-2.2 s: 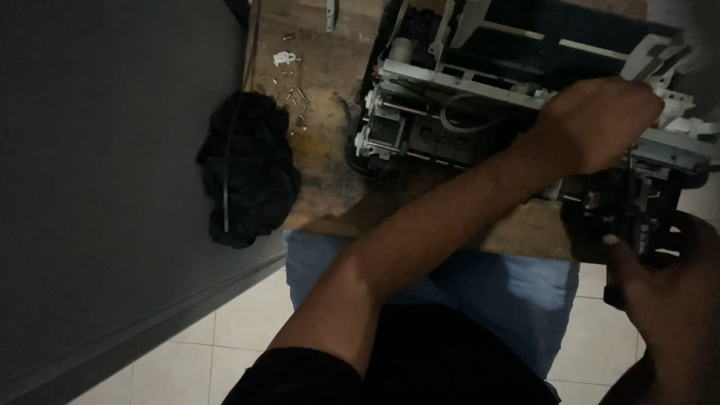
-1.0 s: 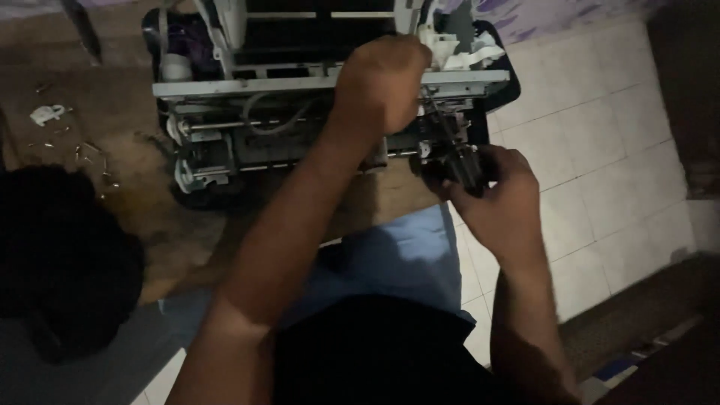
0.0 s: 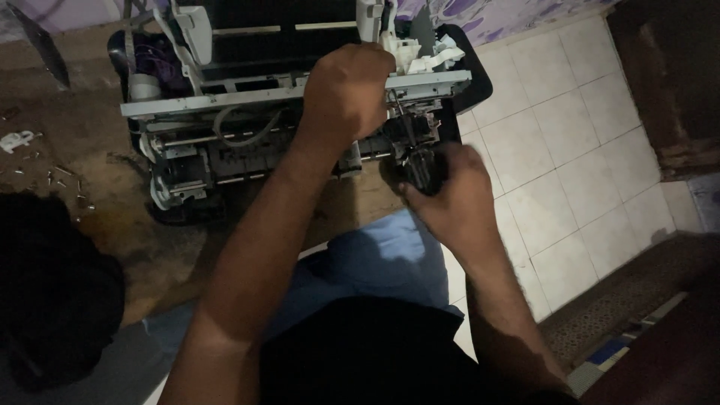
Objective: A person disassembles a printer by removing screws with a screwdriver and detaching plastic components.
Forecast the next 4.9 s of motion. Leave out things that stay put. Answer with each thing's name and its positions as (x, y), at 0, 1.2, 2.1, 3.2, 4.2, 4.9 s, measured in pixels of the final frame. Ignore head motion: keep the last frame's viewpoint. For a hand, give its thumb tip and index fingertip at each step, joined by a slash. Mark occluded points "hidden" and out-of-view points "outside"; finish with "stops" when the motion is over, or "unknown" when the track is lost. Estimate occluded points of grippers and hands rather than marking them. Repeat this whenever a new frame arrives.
black and red screwdriver: (416, 158) (432, 151) (431, 154) (424, 151) (429, 182) (365, 285)
left hand: (368, 90)/(382, 77) (364, 88)/(375, 86) (367, 91)/(383, 74) (373, 90)/(385, 72) (384, 142)/(380, 105) (77, 223)/(65, 199)
right hand: (406, 189)/(433, 153) (430, 174)/(449, 161) (422, 181)/(450, 151) (419, 188)/(438, 146) (425, 218)/(440, 176) (367, 306)/(357, 273)

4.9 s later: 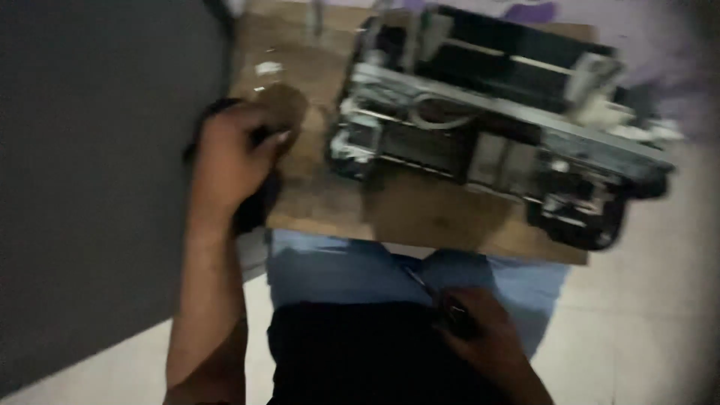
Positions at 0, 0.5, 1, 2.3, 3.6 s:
black and red screwdriver: (448, 306) (451, 301) (469, 316) (485, 307) (485, 262)
left hand: (287, 140)/(290, 120) (293, 132)/(302, 99) (522, 152)/(540, 127) (591, 135)/(594, 131) (358, 76)/(360, 44)
right hand: (439, 326)/(446, 292) (439, 327)/(453, 289) (454, 336)/(472, 303) (467, 324)/(477, 298) (482, 284)/(495, 239)

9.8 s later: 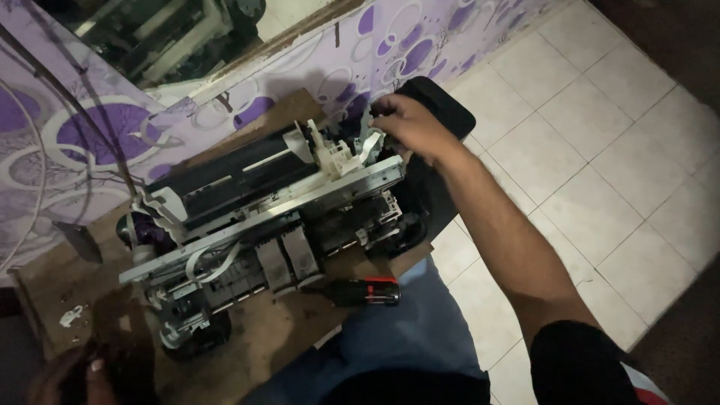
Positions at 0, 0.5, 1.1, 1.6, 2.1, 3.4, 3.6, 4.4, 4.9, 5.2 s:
gray metal side plate: (367, 128) (366, 116) (369, 73) (362, 126) (257, 350) (144, 350) (149, 345) (101, 395) (230, 374) (227, 374)
left hand: (98, 359)/(87, 347) (100, 368)/(94, 353) (101, 368)/(91, 356) (103, 376)/(87, 375) (247, 340)/(244, 300) (160, 354)/(174, 339) (155, 352)/(175, 333) (60, 403)/(74, 386) (204, 384)/(180, 359) (214, 384)/(199, 362)
right hand: (372, 120)/(370, 114) (373, 111)/(366, 90) (397, 70)/(415, 72) (385, 91)/(398, 79) (226, 309)/(223, 299) outside/(351, 391) outside/(350, 396) (353, 402)/(344, 390) outside/(233, 350) outside/(216, 352)

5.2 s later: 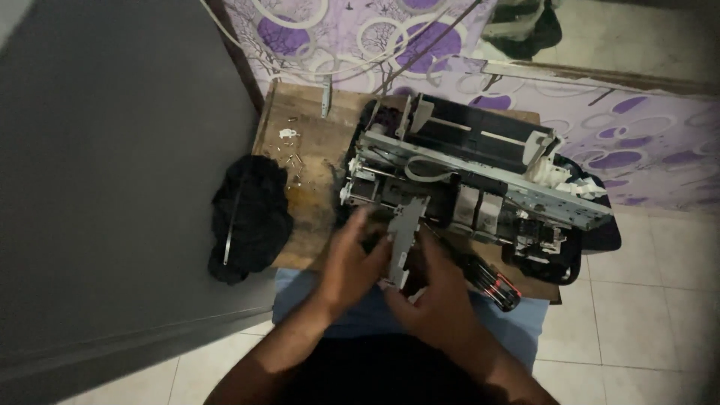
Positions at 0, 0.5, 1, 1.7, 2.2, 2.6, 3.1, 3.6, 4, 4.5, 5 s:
gray metal side plate: (404, 240) (414, 240) (397, 243) (399, 240) (403, 242) (410, 249) (401, 239) (341, 195) (310, 174) (306, 163) (323, 148)
left hand: (389, 239)/(394, 218) (390, 310)/(411, 229) (402, 276)/(400, 227) (404, 271)/(404, 221) (422, 287)/(407, 220) (430, 299)/(412, 226) (402, 270)/(407, 226) (337, 224)/(346, 222) (306, 203)/(319, 199) (303, 193)/(305, 200) (315, 171)/(323, 173)
right hand: (387, 287)/(408, 221) (395, 285)/(420, 227) (394, 285)/(407, 228) (384, 299)/(403, 234) (388, 294)/(403, 232) (403, 284)/(408, 235) (389, 284)/(404, 233) (386, 328)/(379, 290) (387, 328)/(373, 295) (387, 328)/(378, 299) (385, 325)/(374, 294)

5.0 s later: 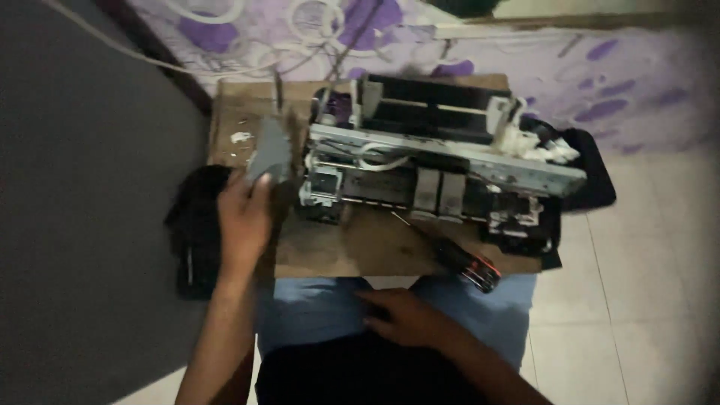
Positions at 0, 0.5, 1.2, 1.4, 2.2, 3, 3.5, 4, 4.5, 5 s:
gray metal side plate: (270, 152) (284, 88) (293, 86) (293, 85) (292, 86) (283, 99) (231, 82) (245, 90) (246, 90) (234, 71)
left hand: (264, 177)/(275, 178) (286, 105)/(283, 121) (295, 106)/(295, 122) (300, 106)/(296, 123) (299, 108)/(294, 104) (278, 122)/(280, 129) (233, 104)/(235, 109) (255, 104)/(253, 102) (260, 106)/(262, 105) (267, 75)/(256, 70)

